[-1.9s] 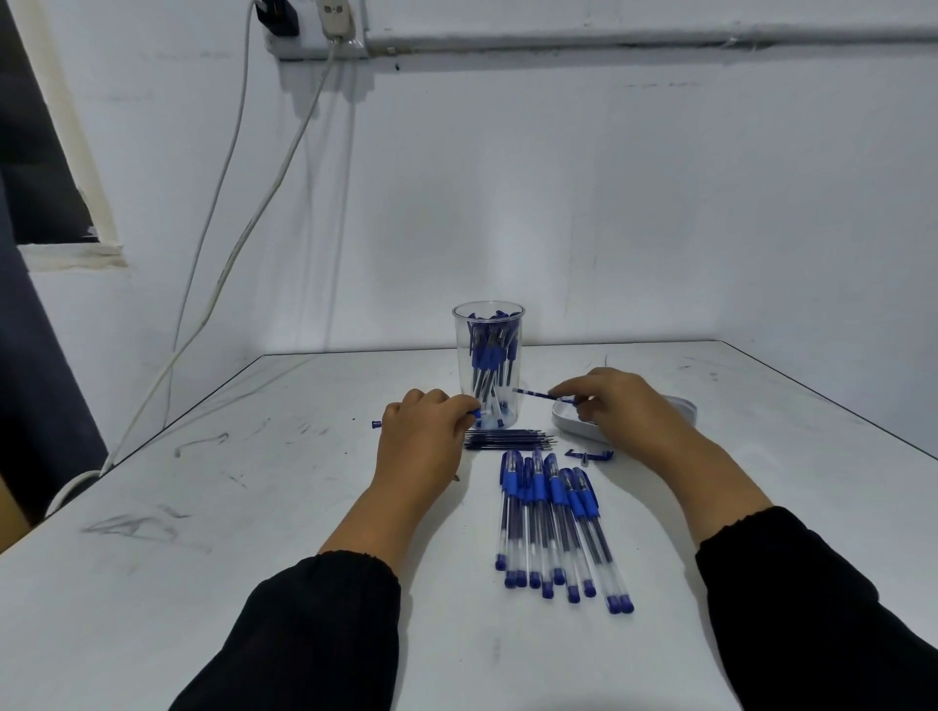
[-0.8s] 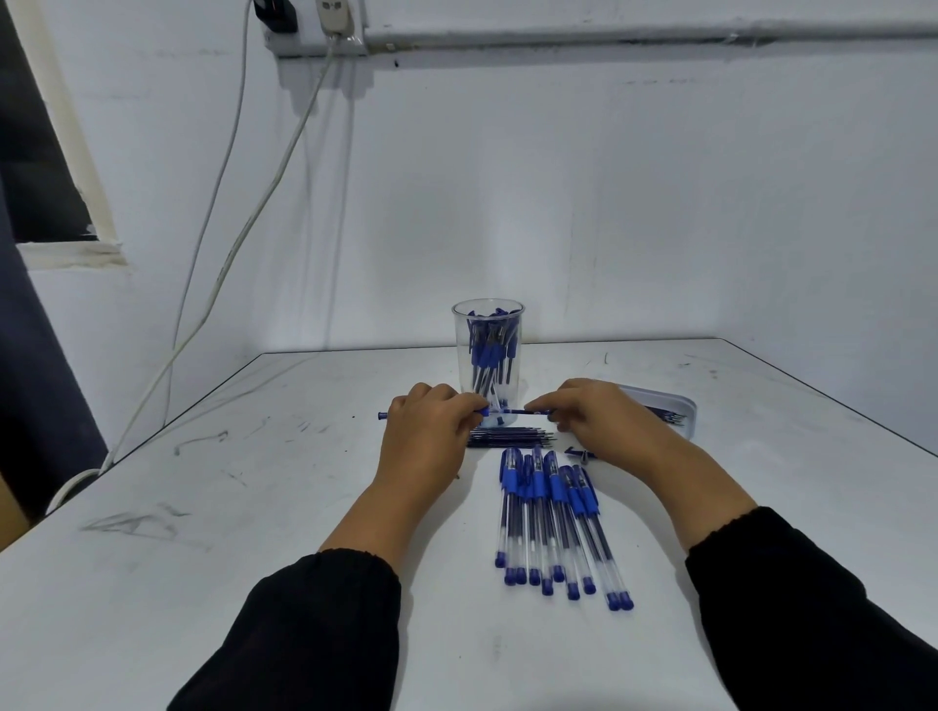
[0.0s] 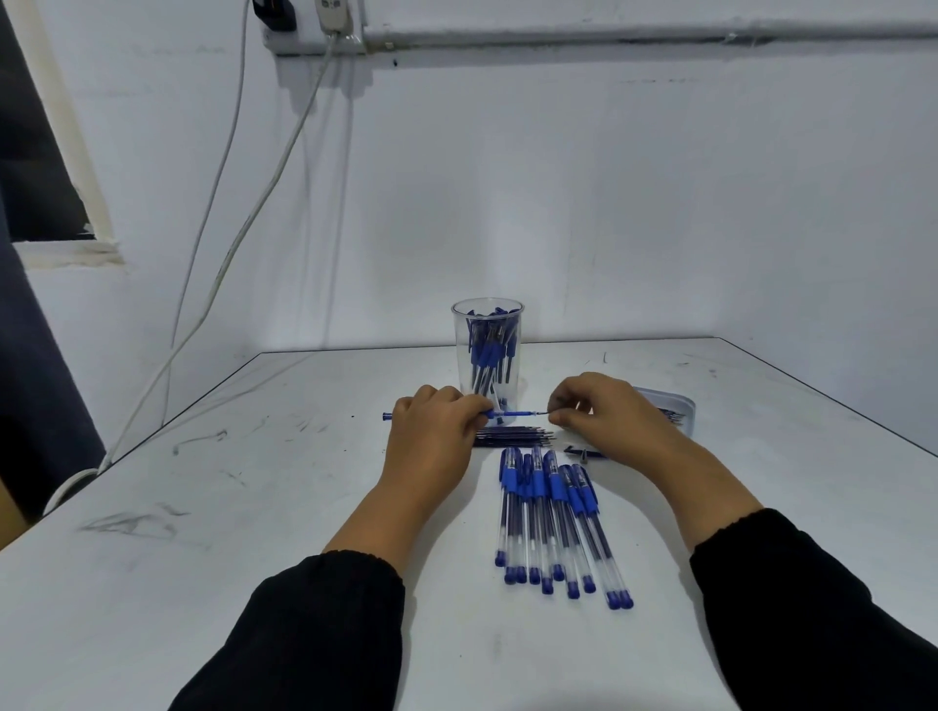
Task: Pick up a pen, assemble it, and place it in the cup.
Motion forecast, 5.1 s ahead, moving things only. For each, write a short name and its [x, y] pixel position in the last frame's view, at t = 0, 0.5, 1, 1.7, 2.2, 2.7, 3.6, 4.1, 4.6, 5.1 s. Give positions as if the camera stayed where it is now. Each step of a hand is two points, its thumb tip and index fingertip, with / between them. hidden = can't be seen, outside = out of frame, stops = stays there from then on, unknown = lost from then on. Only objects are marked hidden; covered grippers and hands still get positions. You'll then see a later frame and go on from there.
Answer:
clear pen with blue grip: [440, 415] [449, 419] [448, 419] [455, 419] [460, 417] stops
thin blue ink refill: [500, 413] [477, 417] [476, 417] hidden hidden hidden hidden hidden hidden hidden
blue pen cap: [586, 452] [586, 452] [586, 452] [586, 452] [586, 452] [586, 452] [586, 452] [586, 452] [567, 417] [546, 413]
small metal pen tip: [583, 457] [583, 457] [574, 441] [527, 413] [524, 409] [522, 411] [525, 412] [529, 412] [523, 404] [527, 411]
left hand: [480, 404]/[488, 392] [490, 408]/[499, 396] [489, 408]/[497, 398] [495, 408]/[504, 396] [495, 413]/[505, 398] [496, 414]/[505, 399] [499, 416]/[509, 400] [499, 417]/[506, 400] [498, 408]/[501, 391] [501, 409]/[503, 395]
right hand: [552, 412]/[548, 414] [549, 409]/[542, 410] [574, 437]/[575, 439] [534, 414]/[529, 409] [524, 389]/[522, 415] [525, 400]/[520, 413] [526, 396]/[524, 420] [578, 425]/[581, 431] [572, 412]/[571, 409] [542, 404]/[541, 397]

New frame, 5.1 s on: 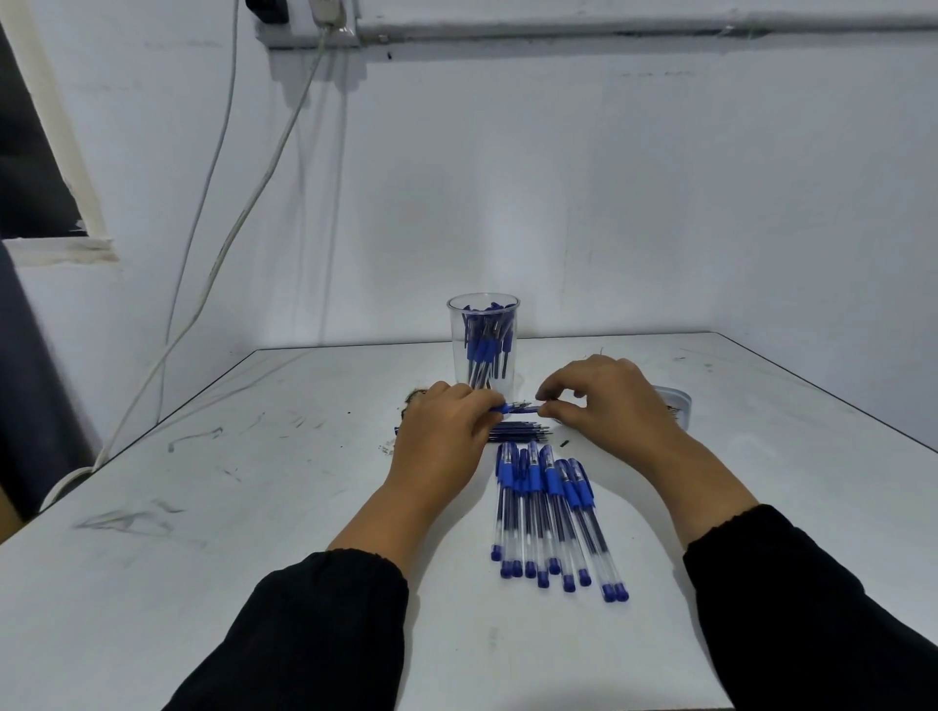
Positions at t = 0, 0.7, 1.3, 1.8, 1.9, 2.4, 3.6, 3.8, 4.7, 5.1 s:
clear pen with blue grip: [462, 410] [464, 408] [463, 409] [467, 409] [468, 410] [516, 363] [489, 355] hidden hidden hidden
blue pen cap: [542, 408] [540, 395] [531, 403] [528, 407] [528, 408] [568, 351] [495, 310] hidden hidden hidden
left hand: [497, 404]/[499, 390] [491, 396]/[493, 382] [490, 403]/[493, 389] [494, 414]/[498, 400] [493, 412]/[498, 398] [454, 390]/[462, 362] [487, 380]/[448, 324] [481, 383]/[449, 339] [503, 446]/[513, 434] [497, 452]/[504, 436]
right hand: [538, 399]/[537, 392] [526, 401]/[524, 391] [525, 406]/[519, 401] [528, 406]/[519, 405] [527, 405]/[519, 405] [577, 347]/[580, 336] [492, 288]/[506, 319] [501, 300]/[502, 296] [531, 440]/[523, 438] [499, 458]/[500, 437]

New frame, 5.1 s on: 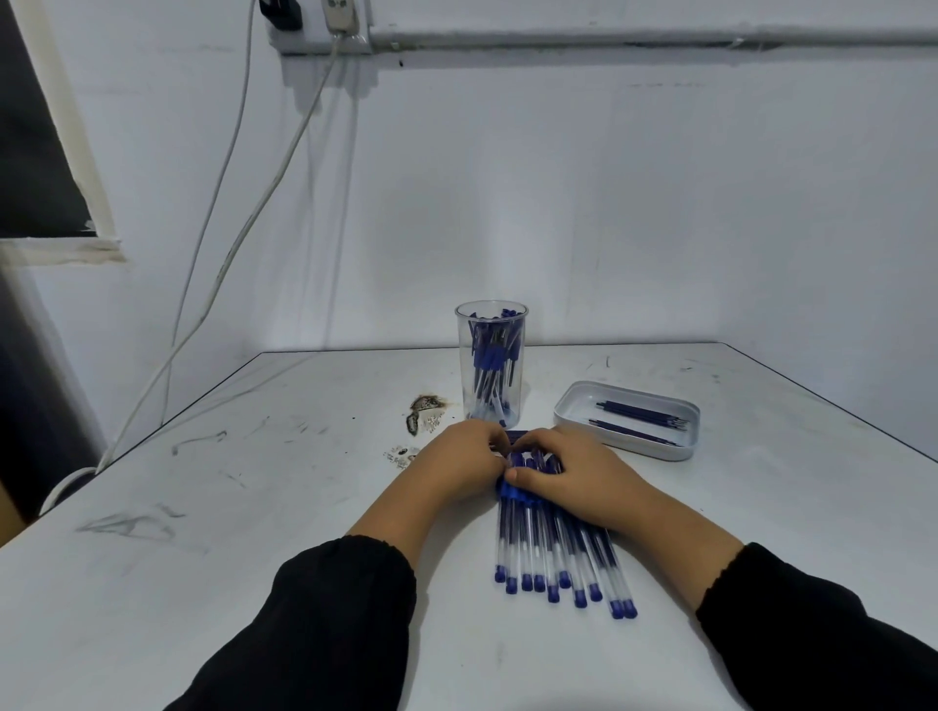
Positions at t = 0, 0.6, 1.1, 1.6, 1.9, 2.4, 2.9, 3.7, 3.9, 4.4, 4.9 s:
clear pen with blue grip: [504, 523] [509, 528] [481, 524] [469, 455] [472, 440] [471, 444] [452, 429] [497, 425] [491, 421] stops
blue pen cap: hidden hidden hidden [518, 425] [542, 417] [551, 428] [588, 455] stops
left hand: [503, 461]/[511, 445] [502, 463]/[507, 454] [492, 474]/[488, 452] [506, 423]/[509, 433] [532, 408]/[539, 410] [544, 420]/[548, 417] [489, 418]/[505, 416] [536, 416]/[541, 410] [531, 411]/[533, 410] stops
right hand: [506, 467]/[507, 446] [504, 471]/[511, 451] [505, 467]/[512, 452] [530, 432]/[518, 415] [540, 419]/[536, 401] [549, 433]/[549, 424] [605, 442]/[602, 448] [553, 407]/[547, 423] [547, 420]/[546, 401] [561, 394]/[551, 409] [558, 416]/[554, 415]

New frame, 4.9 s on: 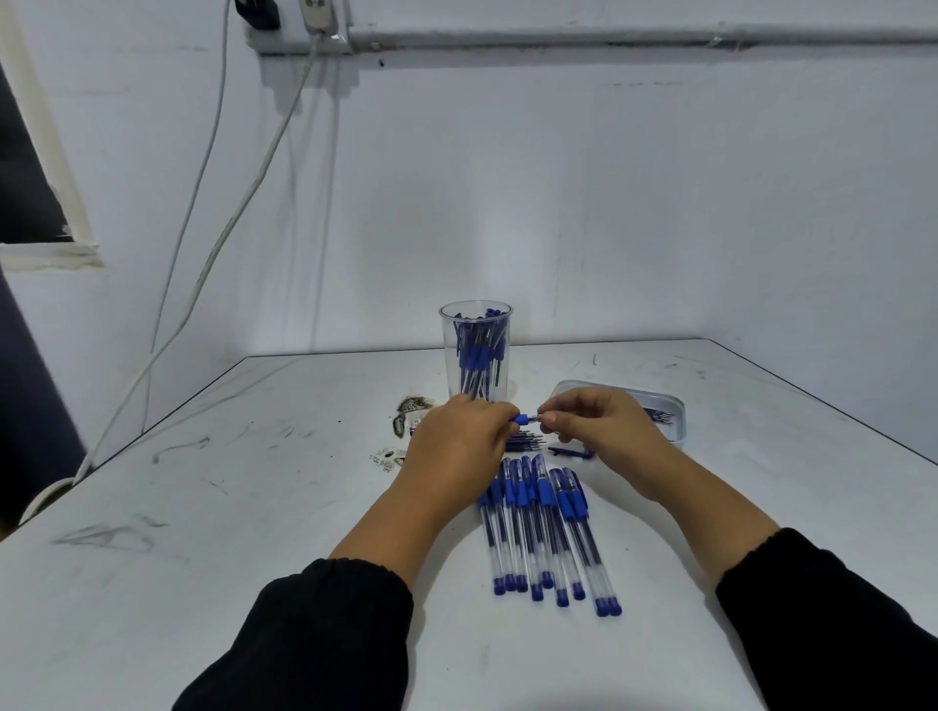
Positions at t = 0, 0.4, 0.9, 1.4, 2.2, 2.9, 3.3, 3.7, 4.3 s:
clear pen with blue grip: [471, 424] [463, 422] [460, 424] [464, 427] [384, 399] [395, 402] [422, 410] [429, 414] [431, 415]
small metal pen tip: [539, 419] [568, 427] [573, 458] stops
left hand: [512, 413]/[517, 407] [505, 408]/[509, 403] [503, 413]/[507, 410] [503, 418]/[513, 406] [410, 387]/[425, 373] [422, 387]/[434, 376] [451, 399]/[465, 382] [459, 402]/[473, 388] [462, 405]/[477, 390]
right hand: [543, 415]/[539, 414] [572, 432]/[562, 424] [575, 450]/[561, 439] [541, 423]/[538, 417] [553, 408]/[549, 411] [537, 407]/[532, 409] [606, 415]/[614, 397] [616, 425]/[612, 416] [614, 427]/[617, 420]

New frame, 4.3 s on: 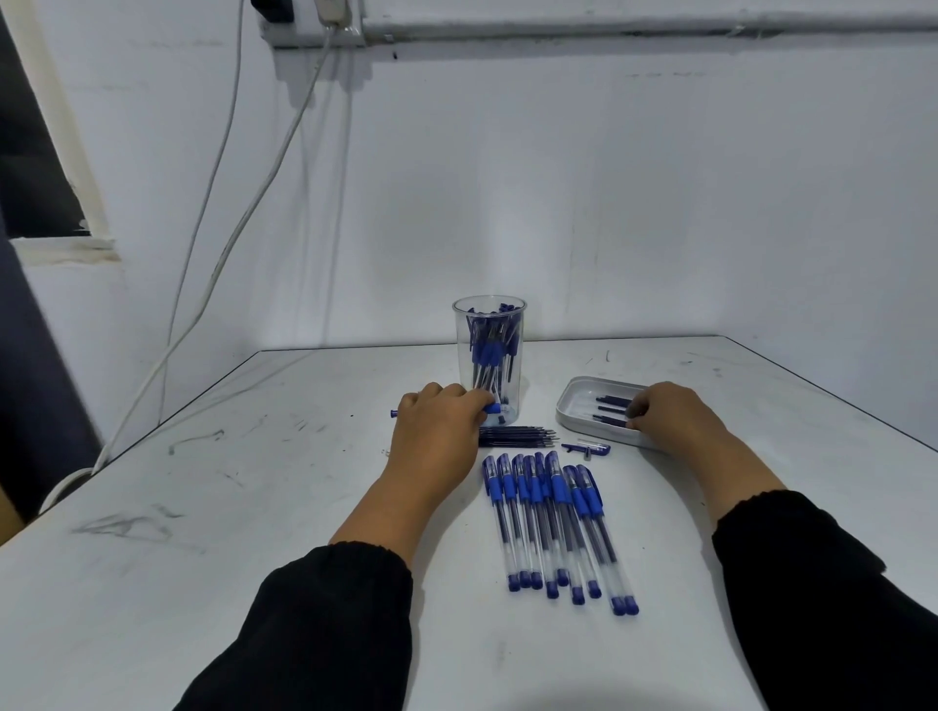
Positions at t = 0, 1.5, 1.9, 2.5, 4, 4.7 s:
thin blue ink refill: [627, 424] [628, 424] [581, 397] [561, 408] [557, 410] [523, 399]
left hand: [476, 400]/[490, 386] [477, 401]/[491, 389] [477, 398]/[492, 387] [480, 396]/[495, 383] [494, 403]/[505, 392] [485, 396]/[496, 383]
right hand: [628, 424]/[631, 417] [626, 424]/[620, 423] [603, 406]/[568, 394] [576, 410]/[538, 403] [569, 407]/[535, 398] [567, 388]/[558, 395]

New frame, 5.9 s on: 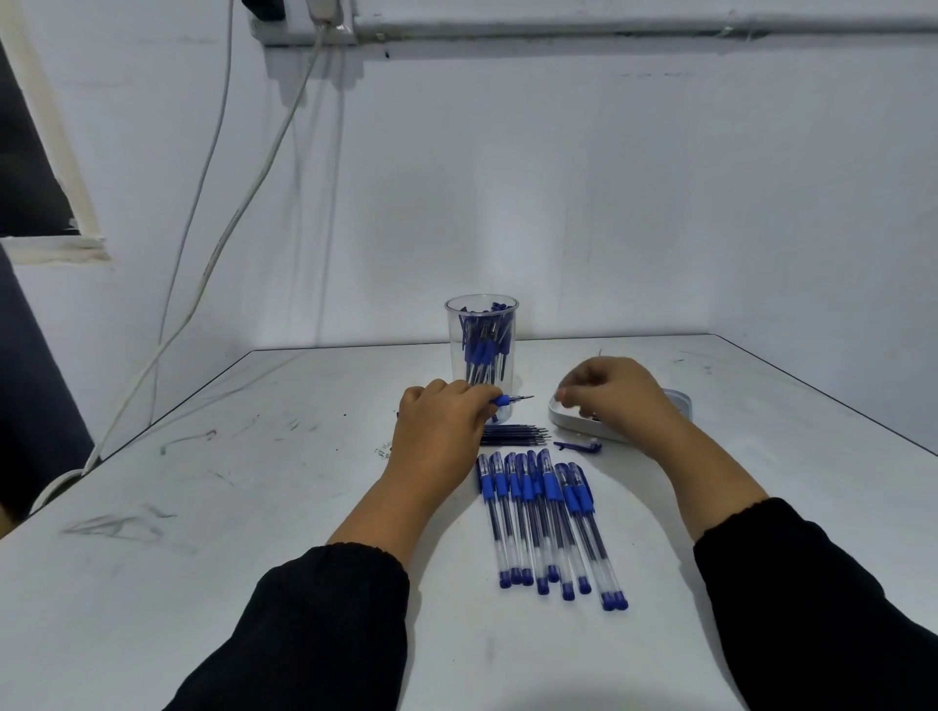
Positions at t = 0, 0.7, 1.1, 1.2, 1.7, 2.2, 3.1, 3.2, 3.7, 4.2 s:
blue pen cap: [579, 446] [579, 446] [579, 446] [579, 446] [579, 446] [579, 446] [543, 408] [538, 406] [532, 403] [532, 399]
small metal pen tip: [560, 397] [526, 398] [528, 396] [528, 394] [526, 396] [528, 399] [521, 399] [522, 401] hidden hidden
left hand: [486, 395]/[497, 380] [492, 398]/[503, 381] [496, 401]/[505, 385] [495, 400]/[505, 384] [497, 396]/[506, 377] [497, 408]/[505, 389] [490, 397]/[498, 379] [492, 398]/[500, 380] [500, 396]/[507, 382] [500, 380]/[504, 393]
right hand: [561, 402]/[560, 402] [529, 389]/[527, 401] [541, 375]/[531, 404] [540, 387]/[535, 397] [531, 389]/[527, 404] [533, 382]/[535, 418] [545, 400]/[542, 393] [541, 399]/[539, 391] [529, 401]/[521, 395] [529, 403]/[520, 391]

